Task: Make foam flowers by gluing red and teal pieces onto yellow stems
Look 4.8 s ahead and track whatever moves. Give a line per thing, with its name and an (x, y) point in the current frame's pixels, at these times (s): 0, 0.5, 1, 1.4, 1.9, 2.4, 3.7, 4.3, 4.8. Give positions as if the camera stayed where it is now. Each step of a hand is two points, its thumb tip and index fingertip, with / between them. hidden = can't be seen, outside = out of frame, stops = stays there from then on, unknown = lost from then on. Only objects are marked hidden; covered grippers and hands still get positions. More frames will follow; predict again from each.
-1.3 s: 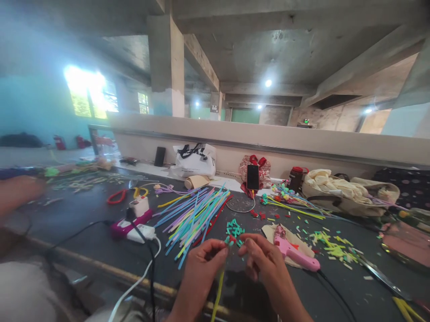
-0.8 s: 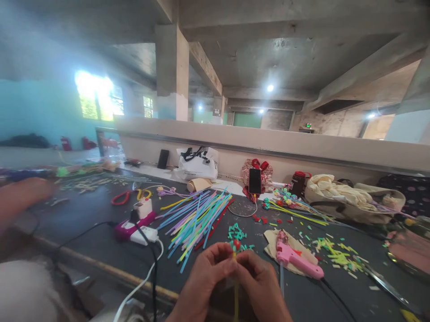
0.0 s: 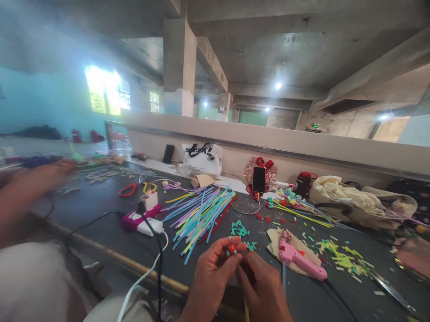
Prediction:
yellow stem with red and teal flower head: (243, 291) (241, 291) (241, 292) (250, 289) (253, 290) (254, 292) (253, 291) (257, 304) (257, 301)
left hand: (240, 255)/(240, 242) (237, 260)/(242, 245) (242, 270)/(243, 244) (215, 232)/(220, 248) (228, 240)/(222, 265) (229, 257)/(222, 279) (242, 286)/(245, 302) (235, 269)/(242, 267) (242, 307)/(240, 297)
right hand: (238, 266)/(235, 273) (236, 270)/(232, 278) (237, 271)/(232, 276) (247, 269)/(243, 277) (250, 268)/(246, 275) (251, 269)/(246, 273) (248, 264)/(250, 275) (254, 260)/(253, 268) (254, 263)/(253, 269)

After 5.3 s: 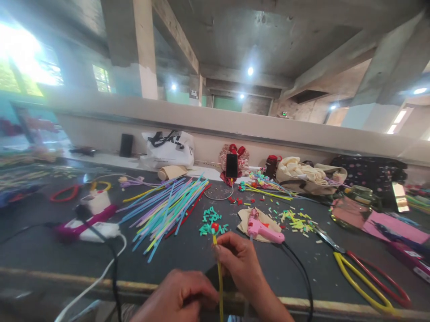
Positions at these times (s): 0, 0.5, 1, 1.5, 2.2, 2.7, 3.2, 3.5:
yellow stem with red and teal flower head: (220, 275) (218, 274) (206, 272) (190, 267) (198, 272) (216, 263) (232, 262) (233, 258)
pink hot glue gun: (261, 229) (261, 229) (261, 229) (253, 224) (258, 227) (259, 227) (274, 219) (294, 201)
left hand: (197, 315)/(221, 318) (204, 264)/(202, 260) (202, 237)/(200, 241) (198, 231)/(198, 236) (208, 243)/(207, 244) (228, 226)/(229, 225) (245, 216)/(247, 217) (247, 218)/(245, 218)
right hand: (215, 249)/(216, 256) (213, 247)/(212, 252) (202, 244)/(201, 251) (251, 234)/(250, 236) (263, 231)/(262, 226) (263, 232)/(263, 228) (274, 222)/(273, 225) (296, 203)/(283, 206)

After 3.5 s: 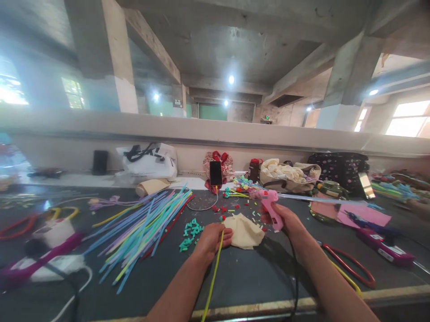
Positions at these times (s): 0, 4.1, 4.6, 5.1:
yellow stem with red and teal flower head: (215, 271) (176, 283) (175, 283) (172, 285)
left hand: (228, 226)/(226, 227) (173, 247)/(176, 254) (172, 248)/(176, 255) (175, 247)/(176, 258)

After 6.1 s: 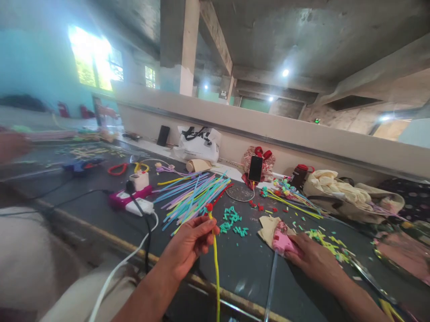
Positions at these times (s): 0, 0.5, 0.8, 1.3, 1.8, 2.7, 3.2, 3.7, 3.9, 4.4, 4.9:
yellow stem with red and teal flower head: (217, 264) (212, 268) (213, 271) (213, 271) (215, 270) (218, 273) (216, 275) (217, 274) (217, 274) (216, 287) (208, 303)
small teal foam piece: hidden hidden hidden (237, 216) (239, 220) (228, 227) (231, 233) (230, 230) (229, 233) (248, 233) (245, 252)
left hand: (216, 224)/(213, 226) (223, 226)/(220, 236) (224, 228)/(222, 240) (225, 228)/(224, 243) (228, 229)/(225, 244) (229, 231)/(227, 241) (229, 233)/(231, 242) (227, 229)/(226, 243) (227, 232)/(227, 245) (236, 243)/(230, 258) (238, 264)/(237, 273)
right hand: (289, 251)/(287, 242) (254, 224)/(248, 227) (240, 229)/(236, 229) (239, 216)/(237, 220) (241, 222)/(239, 222) (229, 234)/(227, 224) (233, 233)/(233, 239) (235, 232)/(233, 228) (235, 236)/(233, 238) (256, 235)/(254, 238) (253, 248)/(251, 252)

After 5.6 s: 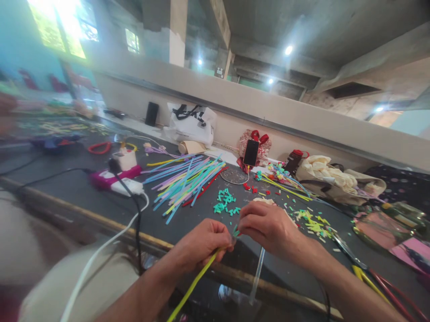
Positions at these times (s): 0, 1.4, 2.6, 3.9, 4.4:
yellow stem with red and teal flower head: (199, 276) (201, 272) (231, 232) (210, 264) (209, 259)
small teal foam piece: (236, 233) (239, 236) (235, 224) (237, 231) (232, 219)
left hand: (231, 242)/(230, 250) (232, 246)/(234, 253) (234, 232)/(232, 242) (240, 237)/(233, 250) (234, 226)/(232, 241)
right hand: (243, 231)/(242, 236) (245, 230)/(245, 237) (238, 236)/(235, 214) (240, 226)/(232, 210) (248, 207)/(241, 201)

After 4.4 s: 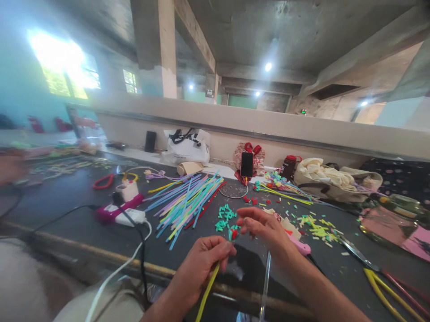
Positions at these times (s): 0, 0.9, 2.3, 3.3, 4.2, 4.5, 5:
yellow stem with red and teal flower head: (212, 280) (217, 264) (213, 275) (210, 273) (212, 274) stops
small teal foam piece: (231, 236) (217, 226) (229, 234) stops
left hand: (233, 242)/(234, 258) (220, 232)/(219, 247) (227, 238)/(226, 251) (225, 237)/(220, 248) (228, 237)/(223, 251) (231, 240)/(227, 250) (228, 236)/(223, 256)
right hand: (244, 222)/(238, 216) (223, 249)/(221, 262) (234, 237)/(234, 245) (229, 238)/(229, 246) (232, 232)/(235, 242) stops

